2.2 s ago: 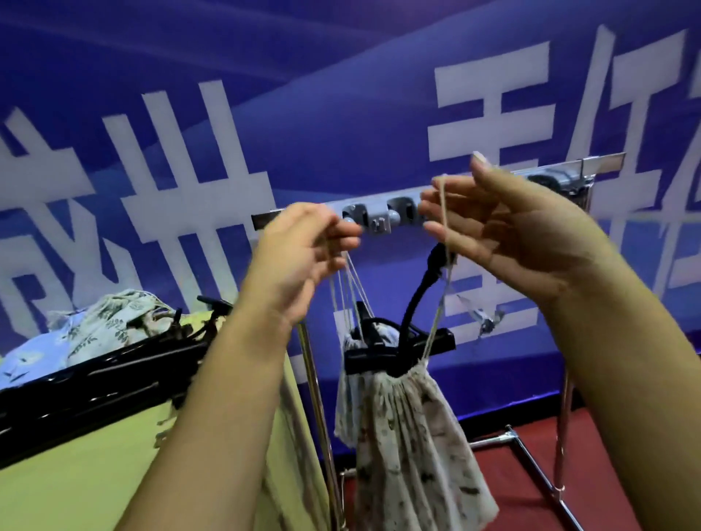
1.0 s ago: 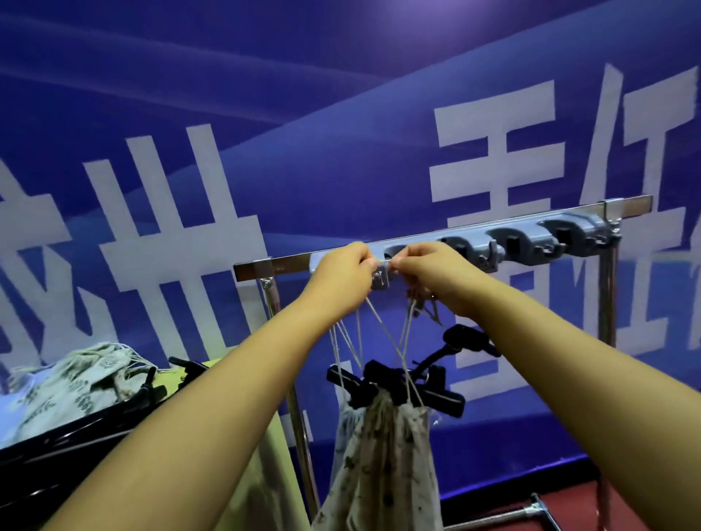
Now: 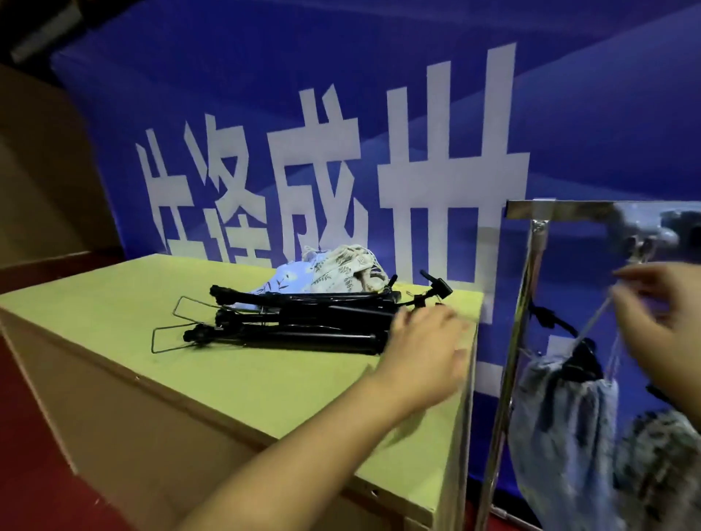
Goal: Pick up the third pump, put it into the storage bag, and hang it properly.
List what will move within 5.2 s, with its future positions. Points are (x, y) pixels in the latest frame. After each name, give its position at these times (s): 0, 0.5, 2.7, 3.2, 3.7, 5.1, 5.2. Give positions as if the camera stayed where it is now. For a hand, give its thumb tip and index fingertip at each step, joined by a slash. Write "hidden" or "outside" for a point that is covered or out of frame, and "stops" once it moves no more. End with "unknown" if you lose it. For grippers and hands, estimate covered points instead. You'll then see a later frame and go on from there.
black pump with white logo: (318, 314) (346, 318) (358, 233) hidden hidden (446, 246) (446, 247)
left hand: (461, 348)/(465, 320) (318, 354)/(315, 324) (300, 149)/(309, 133) unknown
right hand: (592, 283)/(598, 266) (422, 325)/(423, 339) (473, 355)/(423, 314) unknown

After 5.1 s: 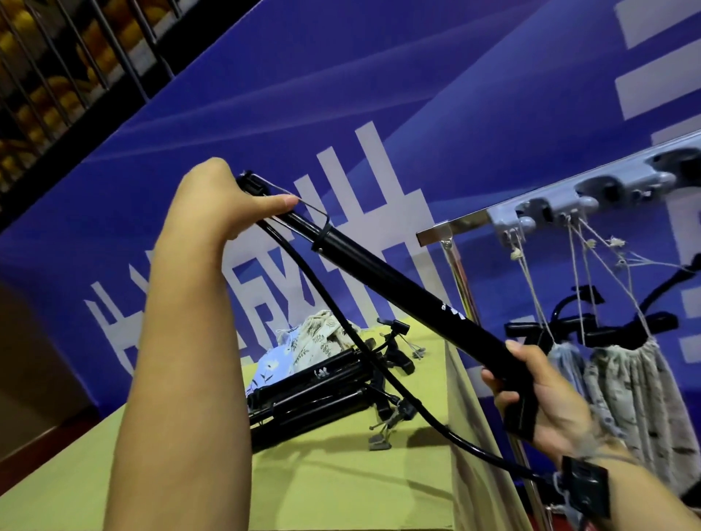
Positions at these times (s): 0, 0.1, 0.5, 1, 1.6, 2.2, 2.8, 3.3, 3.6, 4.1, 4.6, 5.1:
black pump with white logo: (389, 285) (390, 285) (394, 281) (403, 244) (401, 212) (655, 156) (685, 199) outside (689, 239) outside (674, 231) outside
left hand: (299, 194)/(250, 205) (296, 183)/(247, 204) (273, 172)/(271, 205) (339, 202)/(290, 193) (469, 235)/(464, 244) (555, 356)/(559, 351) (558, 361)/(573, 355) (512, 347)/(519, 340) (509, 361)/(524, 357) (577, 390)/(575, 360) (492, 369)/(506, 373) (538, 365)/(504, 361)
right hand: (516, 354)/(492, 348) (519, 354)/(495, 347) (515, 348)/(502, 336) (502, 317)/(477, 319) (681, 291)/(524, 313) (621, 280)/(566, 287) (619, 307)/(575, 303) (619, 358)/(607, 323) (625, 311)/(629, 316) (649, 297)/(636, 286) (591, 275)/(607, 257) (619, 284)/(636, 261)

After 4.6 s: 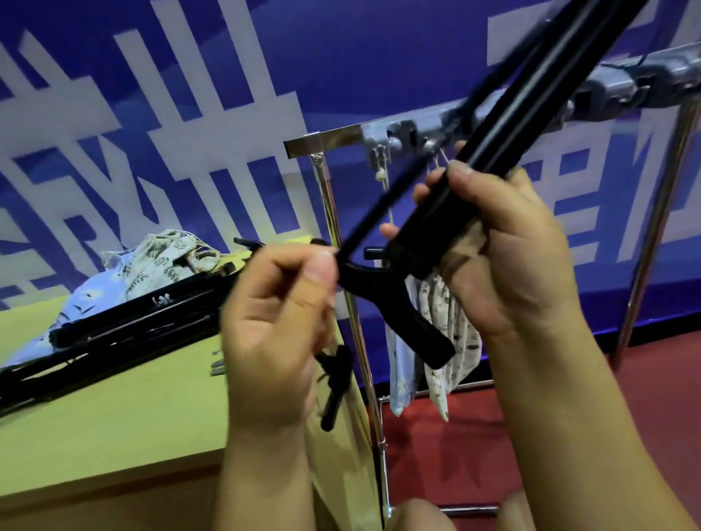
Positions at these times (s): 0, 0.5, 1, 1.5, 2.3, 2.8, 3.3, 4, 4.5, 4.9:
black pump with white logo: (520, 115) (534, 152) (555, 153) (589, 261) (455, 354) (474, 397) (409, 388) (333, 288) (330, 297) (333, 312)
small metal inflation needle: hidden hidden hidden hidden hidden hidden hidden hidden (249, 258) (263, 251)
left hand: (327, 266)/(341, 270) (378, 267)/(347, 267) (367, 266)/(357, 236) (332, 235)/(344, 213) (432, 259)/(453, 251) (442, 308)/(465, 296) (362, 314)/(378, 304) (241, 259)/(257, 264) (236, 247)/(246, 247) (254, 250)/(265, 248)
right hand: (440, 174)/(457, 157) (461, 185)/(479, 161) (448, 179)/(476, 177) (559, 248)/(567, 238) (548, 288)/(543, 325) (405, 265)/(382, 218) (353, 253)/(334, 252) (317, 240)/(315, 261) (314, 253)/(303, 262) (311, 263)/(303, 270)

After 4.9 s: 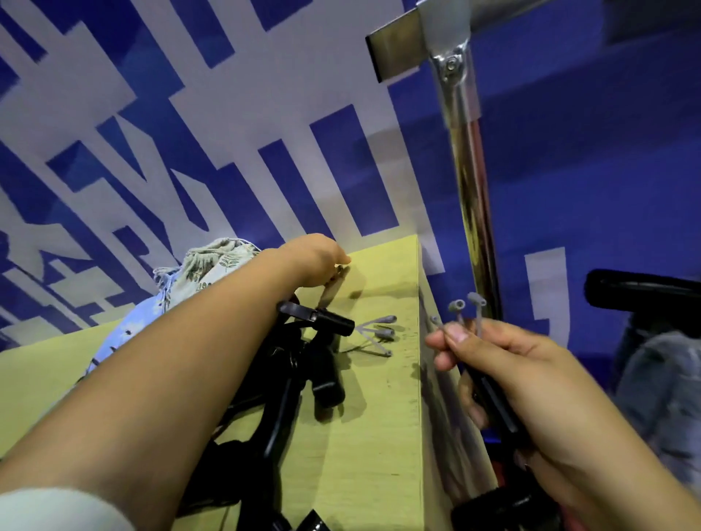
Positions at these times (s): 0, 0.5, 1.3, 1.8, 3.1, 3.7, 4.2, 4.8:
black pump with white logo: (517, 493) (521, 508) hidden hidden hidden hidden hidden hidden
left hand: (328, 266)/(345, 259) (333, 271)/(332, 274) unknown
right hand: (439, 328)/(419, 346) (446, 337)/(428, 363) unknown

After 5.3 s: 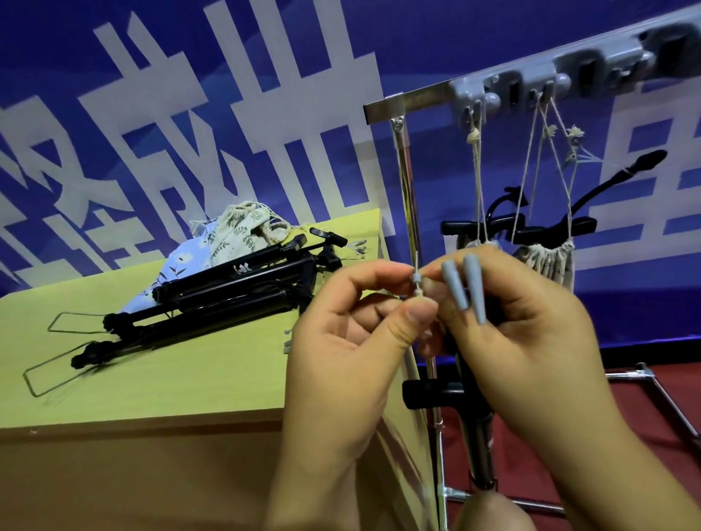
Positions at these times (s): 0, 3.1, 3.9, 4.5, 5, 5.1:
black pump with white logo: (478, 432) hidden (682, 149) (607, 249) (623, 253) (642, 253)
leaf-print drawstring bag: (241, 231) hidden (511, 239) (473, 321) (492, 316) (473, 330)
small metal inflation needle: (417, 285) hidden outside hidden hidden hidden

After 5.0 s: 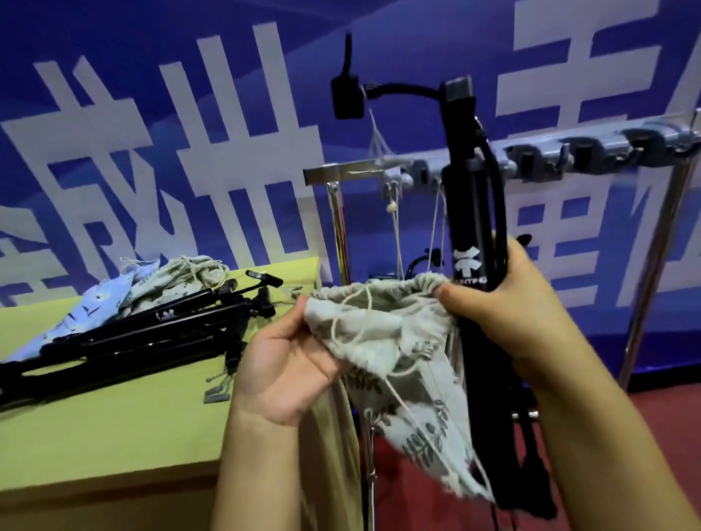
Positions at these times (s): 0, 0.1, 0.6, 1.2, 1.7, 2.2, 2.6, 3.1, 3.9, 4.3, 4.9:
black pump with white logo: (482, 317) (496, 318) (518, 303) (514, 281) (509, 258) (558, 248) (568, 251) (452, 296) (372, 329) (387, 319) (410, 294)
leaf-print drawstring bag: (400, 367) (385, 381) (391, 371) (414, 394) (433, 413) (443, 363) (435, 334) (422, 405) (423, 407) (425, 426) (436, 434)
left hand: (333, 305)/(354, 291) (329, 321)/(357, 305) (340, 332)/(360, 339) unknown
right hand: (435, 287)/(462, 259) (452, 292)/(472, 260) (460, 280)/(493, 255) unknown

